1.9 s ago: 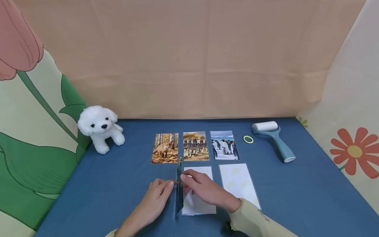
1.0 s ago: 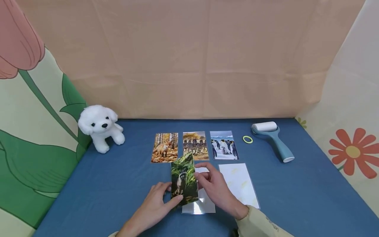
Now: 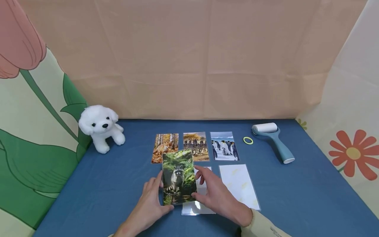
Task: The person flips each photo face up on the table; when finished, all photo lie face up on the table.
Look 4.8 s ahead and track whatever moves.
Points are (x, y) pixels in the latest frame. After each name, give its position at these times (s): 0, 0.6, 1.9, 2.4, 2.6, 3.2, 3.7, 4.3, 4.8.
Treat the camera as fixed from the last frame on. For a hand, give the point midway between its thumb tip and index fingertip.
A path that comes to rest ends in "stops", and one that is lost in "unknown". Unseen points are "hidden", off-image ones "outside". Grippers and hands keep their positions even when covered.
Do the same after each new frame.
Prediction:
raccoon photo: (179, 178) (179, 178) (174, 182) (165, 187) (161, 188) (158, 193) (157, 192) (158, 192) (160, 189)
left hand: (166, 187) (166, 188) (162, 192) (153, 196) (149, 198) (146, 203) (146, 203) (146, 204) (167, 191)
right hand: (190, 179) (190, 186) (186, 190) (177, 194) (173, 196) (169, 204) (169, 206) (170, 201) (185, 185)

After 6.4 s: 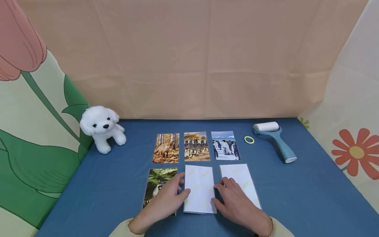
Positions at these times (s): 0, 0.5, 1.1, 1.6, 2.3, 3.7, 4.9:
sunset coastal road photo: (200, 189) (209, 185) (228, 182) (225, 181) (213, 179) (200, 186) (200, 190)
left hand: (186, 181) (197, 169) (217, 193) (213, 197) (198, 189) (187, 198) (187, 204)
right hand: (211, 195) (209, 184) (225, 173) (229, 172) (223, 178) (212, 197) (211, 201)

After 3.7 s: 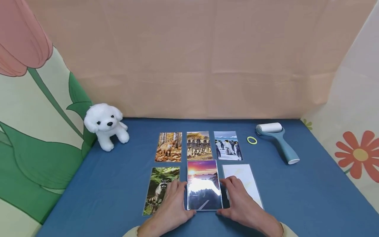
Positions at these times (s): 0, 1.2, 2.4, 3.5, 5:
bamboo forest photo: (244, 183) (244, 183) (244, 183) (242, 187) (260, 178)
left hand: (189, 197) (189, 203) (228, 195) (230, 185) (259, 197)
right hand: (214, 196) (213, 201) (252, 189) (249, 192) (261, 173)

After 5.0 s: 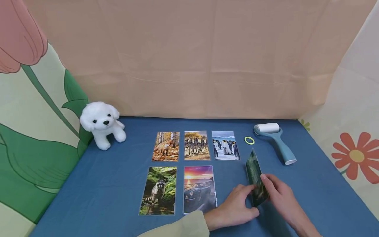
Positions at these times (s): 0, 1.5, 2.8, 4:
bamboo forest photo: (256, 179) (241, 172) (236, 182) (234, 185)
left hand: (256, 198) (229, 182) (224, 197) (224, 199)
right hand: (258, 173) (252, 178) (245, 193) (245, 198)

